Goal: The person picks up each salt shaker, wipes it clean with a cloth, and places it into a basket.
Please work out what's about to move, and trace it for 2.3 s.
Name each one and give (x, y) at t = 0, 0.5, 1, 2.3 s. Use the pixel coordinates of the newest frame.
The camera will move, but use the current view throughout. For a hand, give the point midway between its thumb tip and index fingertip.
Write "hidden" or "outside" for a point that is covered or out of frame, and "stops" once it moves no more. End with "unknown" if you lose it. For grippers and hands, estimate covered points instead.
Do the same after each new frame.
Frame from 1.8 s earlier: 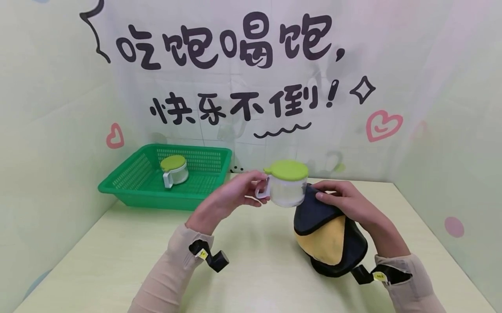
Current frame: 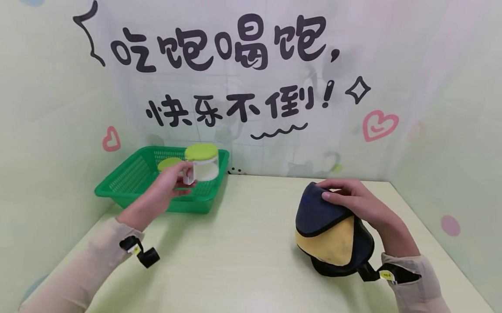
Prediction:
salt shaker with green lid: (202, 163) (199, 170) (201, 174) (199, 174)
navy and yellow cloth: (333, 230) (336, 228) (334, 225) (350, 230)
left hand: (188, 167) (187, 168) (192, 172) (189, 181)
right hand: (312, 191) (315, 189) (316, 186) (362, 207)

